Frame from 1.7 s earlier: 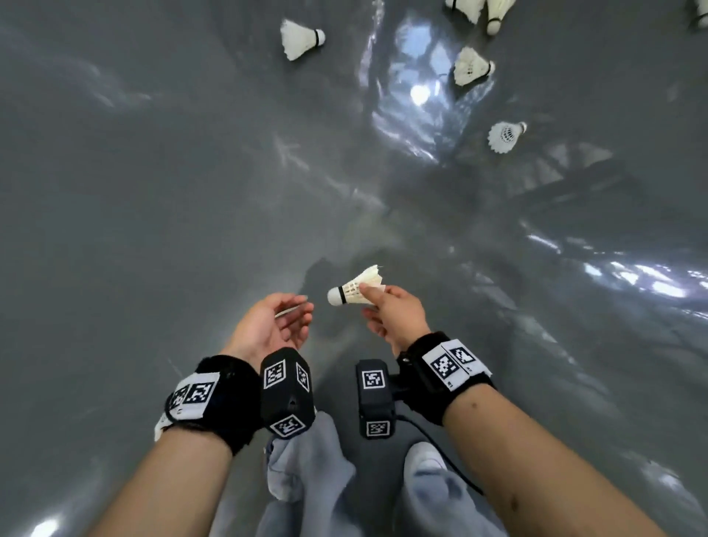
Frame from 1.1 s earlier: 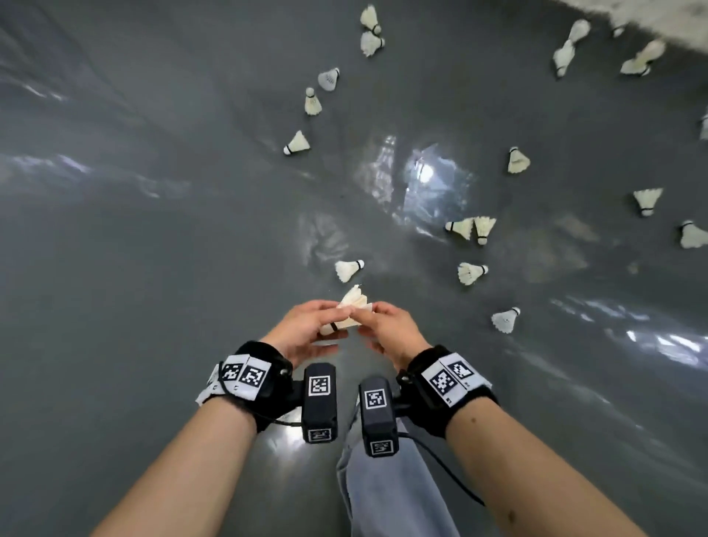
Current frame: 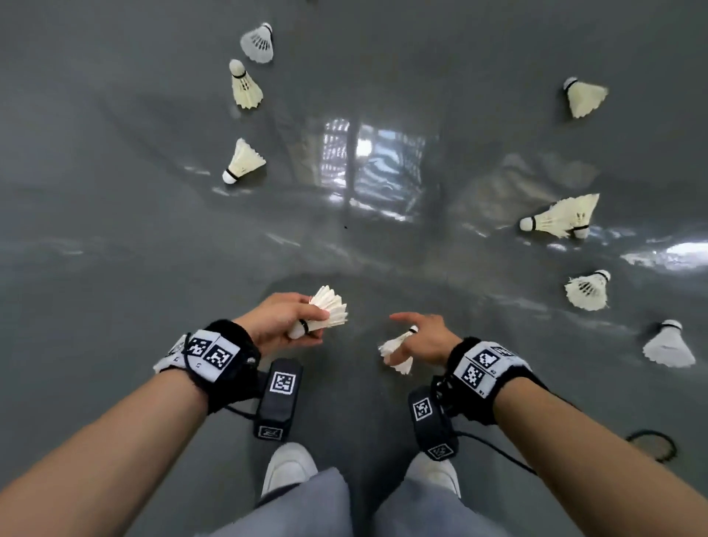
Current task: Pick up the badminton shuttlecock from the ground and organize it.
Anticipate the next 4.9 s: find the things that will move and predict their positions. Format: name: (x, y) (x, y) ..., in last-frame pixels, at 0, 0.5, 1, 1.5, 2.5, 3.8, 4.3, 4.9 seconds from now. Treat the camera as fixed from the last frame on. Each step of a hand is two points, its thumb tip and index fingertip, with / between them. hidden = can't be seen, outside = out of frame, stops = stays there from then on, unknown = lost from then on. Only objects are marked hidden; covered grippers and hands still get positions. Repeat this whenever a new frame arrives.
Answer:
white feather shuttlecock (base of a nested stack): (320, 311) (346, 276) (355, 288) (262, 196) (198, 128) (189, 111) (210, 119) (183, 59)
white feather shuttlecock: (398, 350) (391, 257) (364, 266) (259, 167) hidden hidden hidden hidden
cream feather shuttlecock: (242, 162) (242, 162) (242, 162) (244, 138) (246, 90) hidden hidden hidden
cream feather shuttlecock: (244, 85) (244, 85) (244, 85) (244, 85) (244, 85) (224, 74) (237, 64) (198, 32)
left hand: (327, 321)/(329, 313) (346, 297)/(344, 259) (385, 293)/(368, 237) (289, 177)/(257, 151) (220, 136)/(206, 103) (205, 114)/(191, 76) (225, 125)/(223, 81) (212, 58)/(196, 11)
right hand: (382, 365)/(386, 321) (401, 251)/(401, 249) (371, 255)/(365, 245) (337, 167)/(330, 177) (247, 88)/(249, 94) (216, 69)/(237, 70) (214, 60)/(231, 39) outside/(181, 9)

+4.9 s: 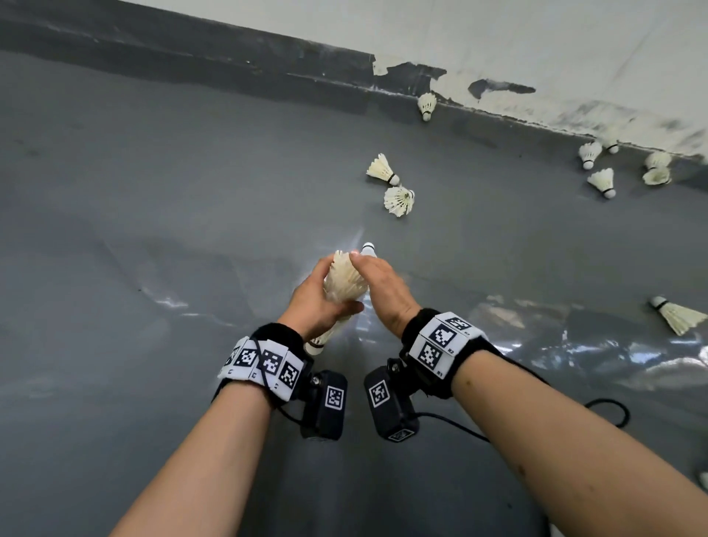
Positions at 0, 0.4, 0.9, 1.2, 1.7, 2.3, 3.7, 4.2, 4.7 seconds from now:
white feather shuttlecock (base of a nested stack): (332, 310) (316, 288) (334, 273) (339, 263) (347, 234) (352, 152) (358, 169) (356, 164) (335, 150)
white plastic shuttlecock: (368, 250) (365, 259) (360, 245) (351, 238) (351, 214) (350, 137) (363, 165) hidden hidden
ragged white feather shuttlecock: (399, 200) (399, 200) (399, 200) (399, 200) (399, 200) (399, 200) (386, 136) (369, 139) (347, 137)
left hand: (365, 308)/(344, 257) (336, 288)/(317, 253) (347, 281)/(335, 250) (351, 280)/(339, 235) (361, 235)/(350, 205) (372, 154)/(353, 122) (372, 177)/(363, 150) (368, 174)/(358, 145) (343, 164)/(336, 136)
right hand: (352, 250)/(341, 263) (362, 258)/(372, 239) (381, 230)/(378, 223) (369, 234)/(362, 219) (377, 201)/(360, 199) (415, 183)/(403, 178) (388, 126)/(388, 126) (372, 113)/(375, 132) (381, 163)/(377, 140)

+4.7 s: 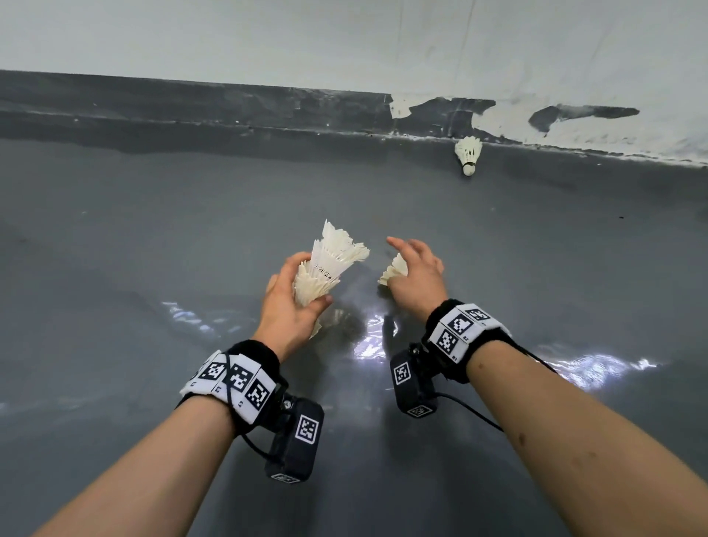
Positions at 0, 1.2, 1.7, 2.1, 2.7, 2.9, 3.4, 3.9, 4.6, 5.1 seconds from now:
white feather shuttlecock (base of a nested stack): (316, 279) (363, 264) (427, 90) (432, 78) (424, 108) (424, 106) (446, 106) outside hidden hidden
cream feather shuttlecock: (394, 271) (388, 215) (467, 23) hidden hidden hidden hidden hidden hidden hidden
white feather shuttlecock: (468, 154) (468, 154) (468, 154) (468, 154) (467, 151) (468, 161) (496, 51) outside hidden hidden
left hand: (330, 297)/(316, 257) (382, 281)/(359, 241) (448, 117)/(430, 59) (443, 96)/(426, 64) (433, 122)/(419, 95) (434, 115)/(419, 95) (452, 121)/(442, 95) (528, 6)/outside unknown
right hand: (395, 280)/(388, 240) (400, 193)/(391, 219) (530, 13)/(497, 41) (502, 102)/(508, 107) (465, 142)/(478, 126) (465, 154)/(475, 146) (499, 39)/(502, 54) outside unknown

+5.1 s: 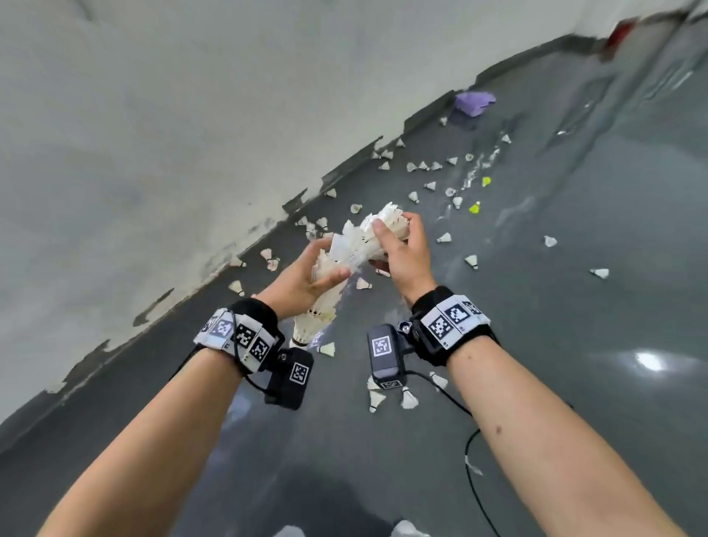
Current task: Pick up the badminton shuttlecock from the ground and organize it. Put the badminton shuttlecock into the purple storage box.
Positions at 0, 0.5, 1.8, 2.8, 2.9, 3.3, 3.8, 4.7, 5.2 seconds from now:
white feather shuttlecock (base of a nested stack): (344, 260) (620, 247) outside (645, 42) (645, 35) (617, 23) (588, 8) (507, 32) (481, 80)
left hand: (354, 270)/(343, 239) (635, 246)/(603, 231) outside (649, 39)/(634, 44) (647, 34)/(633, 39) (617, 24)/(611, 25) (587, 7)/(580, 11) (508, 34)/(503, 37) (482, 82)/(478, 84)
right hand: (376, 219)/(391, 215) (680, 226)/(684, 227) outside (655, 33)/(659, 33) (652, 27)/(656, 26) (622, 16)/(628, 15) (591, 3)/(593, 2) (503, 33)/(501, 31) (477, 81)/(474, 79)

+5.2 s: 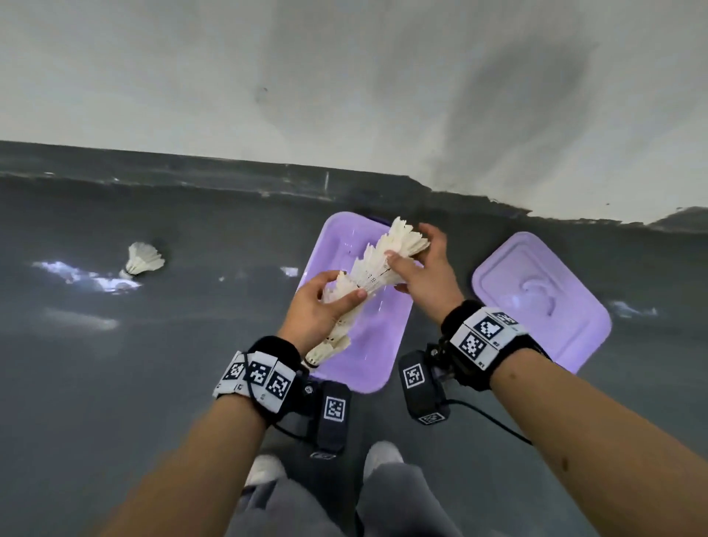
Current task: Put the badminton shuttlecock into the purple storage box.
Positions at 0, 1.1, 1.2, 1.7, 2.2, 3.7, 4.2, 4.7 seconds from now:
white feather shuttlecock (base of a nested stack): (365, 282) (337, 305) (338, 299) (329, 309) (320, 327) hidden hidden hidden
white feather shuttlecock (base of a nested stack): outside outside outside outside outside (72, 495) outside outside
white feather shuttlecock: (142, 260) (142, 260) (142, 260) (142, 260) (142, 260) (142, 260) (143, 265) (58, 261)
left hand: (363, 290)/(352, 276) (332, 288)/(335, 281) (320, 284)/(326, 282) (216, 308)/(227, 307) (46, 495)/(53, 489) (40, 500)/(42, 491) outside outside
right hand: (386, 252)/(415, 228) (349, 268)/(380, 244) (351, 271)/(378, 257) (340, 284)/(345, 288) (176, 343)/(194, 348) (135, 411)/(141, 421) (94, 275)/(112, 273) (12, 261)/(11, 255)

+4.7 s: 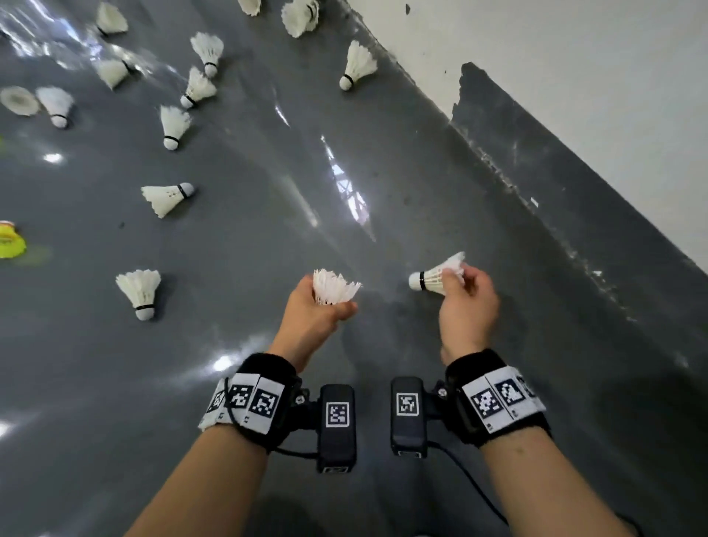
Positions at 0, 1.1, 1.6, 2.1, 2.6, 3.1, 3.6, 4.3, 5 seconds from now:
white feather shuttlecock (base of a nested stack): (333, 290) outside outside outside outside outside outside outside (78, 151)
white feather shuttlecock: (139, 292) (139, 292) (136, 287) (55, 254) outside hidden hidden hidden hidden
yellow plastic shuttlecock: (9, 240) (9, 240) (9, 240) (9, 240) (9, 240) (1, 238) outside outside (159, 161)
cream feather shuttlecock: (166, 198) (166, 198) (166, 198) (166, 198) (166, 198) (166, 198) (166, 198) (166, 198) (160, 120)
left hand: (354, 305)/(337, 287) outside outside (20, 313)/outside outside outside outside outside (127, 182)/(125, 136)
right hand: (443, 269)/(448, 264) outside (90, 277)/(116, 270) (33, 251)/(40, 230) outside outside outside (81, 193)/(72, 183) (148, 105)/(149, 102)

